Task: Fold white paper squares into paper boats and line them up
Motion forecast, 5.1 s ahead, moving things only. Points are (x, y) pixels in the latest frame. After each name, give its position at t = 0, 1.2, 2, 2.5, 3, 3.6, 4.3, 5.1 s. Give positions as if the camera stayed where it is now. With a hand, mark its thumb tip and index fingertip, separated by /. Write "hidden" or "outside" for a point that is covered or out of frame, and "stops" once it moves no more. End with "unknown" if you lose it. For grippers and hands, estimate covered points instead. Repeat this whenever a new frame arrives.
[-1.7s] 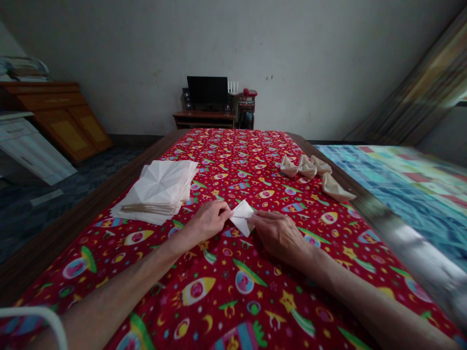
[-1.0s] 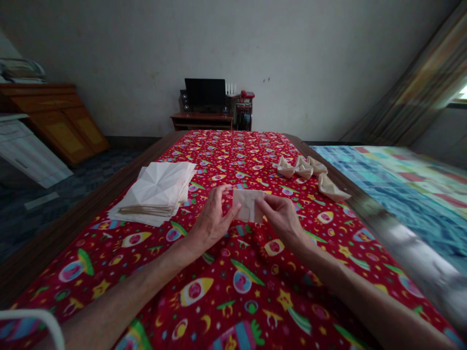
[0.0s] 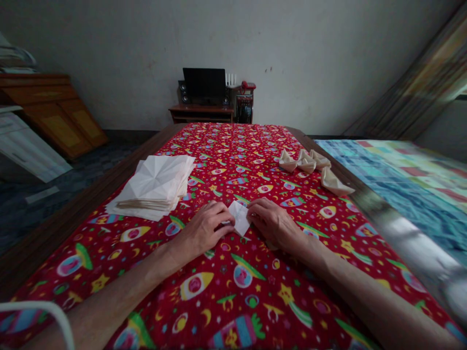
folded white paper: (239, 217) (238, 215) (236, 210) (236, 211) (238, 210) (237, 211) (234, 211) (240, 207)
left hand: (233, 228)/(234, 226) (231, 225)/(235, 225) (227, 215)/(222, 219) (224, 214)/(222, 218) (221, 227)/(244, 213) (215, 232)/(237, 216) (207, 216)/(222, 211) (237, 212)/(236, 214)
right hand: (253, 216)/(250, 220) (255, 228)/(242, 224) (246, 211)/(251, 215) (245, 211)/(250, 213) (245, 210)/(251, 211) (254, 231)/(238, 220) (259, 230)/(244, 219) (251, 212)/(251, 209)

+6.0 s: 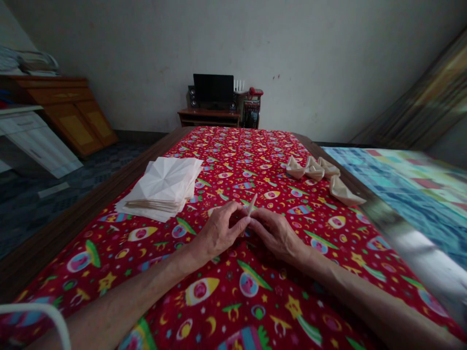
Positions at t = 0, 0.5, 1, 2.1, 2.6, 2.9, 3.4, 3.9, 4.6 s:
folded white paper: (250, 208) (246, 211) (250, 220) stops
left hand: (250, 218)/(246, 217) (249, 220)/(252, 207) (245, 221)/(255, 210) (241, 218)/(249, 217) (244, 228)/(245, 231) (241, 224)/(241, 227) (241, 219)/(235, 223) (249, 221)/(236, 223) (238, 221)/(233, 223)
right hand: (251, 222)/(247, 224) (252, 228)/(245, 218) (256, 219)/(255, 220) (260, 221)/(259, 223) (262, 229)/(256, 228) (259, 224)/(258, 227) (258, 218)/(261, 223) (253, 220)/(259, 221) (258, 221)/(262, 220)

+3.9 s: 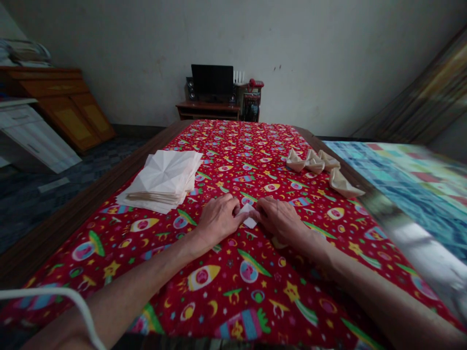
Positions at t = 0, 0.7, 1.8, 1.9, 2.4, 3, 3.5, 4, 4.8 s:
left hand: (249, 213)/(236, 215) (238, 213)/(234, 215) (236, 206)/(239, 208) (236, 207)/(238, 210) (243, 213)/(243, 213) stops
right hand: (253, 212)/(259, 213) (257, 213)/(261, 212) (252, 216)/(256, 225) (256, 210)/(259, 219) (258, 217)/(255, 217) (257, 218)/(256, 221) (255, 213)/(258, 218) (252, 212)/(259, 217) (254, 214)/(258, 211)

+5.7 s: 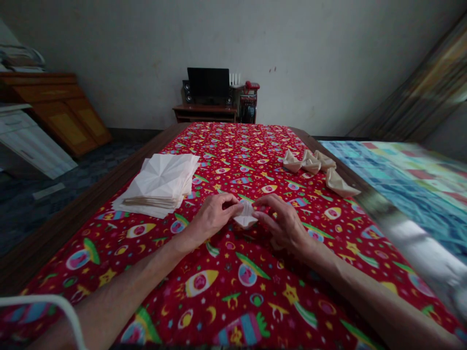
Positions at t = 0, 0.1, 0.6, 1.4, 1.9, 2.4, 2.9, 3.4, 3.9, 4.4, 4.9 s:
left hand: (243, 205)/(241, 211) (245, 205)/(243, 209) (243, 204)/(243, 207) (226, 206)/(228, 203) (235, 228)/(254, 212) (247, 232)/(253, 214) (234, 229)/(242, 217) (227, 229)/(237, 215) (224, 219)/(231, 212) (229, 208)/(232, 204) (236, 214)/(243, 210)
right hand: (255, 216)/(255, 211) (256, 213)/(254, 208) (261, 205)/(258, 209) (267, 204)/(266, 209) (267, 205)/(267, 208) (251, 239)/(245, 214) (263, 237)/(256, 218) (244, 239)/(238, 222) (265, 232)/(255, 223) (269, 217)/(261, 207) (266, 220)/(260, 220)

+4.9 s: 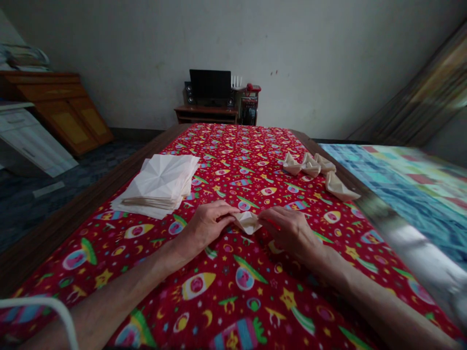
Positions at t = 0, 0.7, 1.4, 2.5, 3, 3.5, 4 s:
folded white paper: (247, 222) (248, 223) (251, 213) (248, 216) (247, 216) (248, 217) (260, 215)
left hand: (235, 216)/(242, 212) (241, 218)/(238, 202) (243, 202)/(241, 196) (242, 212)/(239, 214) (247, 211)/(242, 205) (254, 212)/(247, 204) (250, 206)/(251, 203)
right hand: (265, 223)/(259, 223) (261, 219)/(259, 227) (256, 206)/(258, 216) (256, 214)/(259, 225) (257, 214)/(258, 213) (256, 219)/(252, 221) (264, 215)/(259, 216)

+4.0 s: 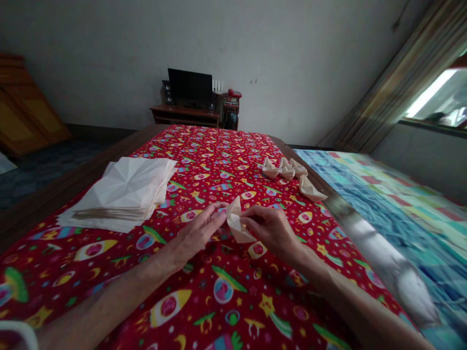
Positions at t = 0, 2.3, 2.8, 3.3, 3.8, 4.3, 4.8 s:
folded white paper: (238, 221) (303, 186) stops
left hand: (229, 212)/(230, 208) (222, 226)/(225, 226) (221, 226)/(227, 226) (222, 227)/(227, 227) (140, 192)/(146, 184) (131, 206)/(134, 198) (139, 206)/(141, 196)
right hand: (243, 220)/(238, 221) (305, 189)/(306, 193) (312, 171)/(313, 185) (303, 183)/(309, 189) (259, 214)/(267, 221) stops

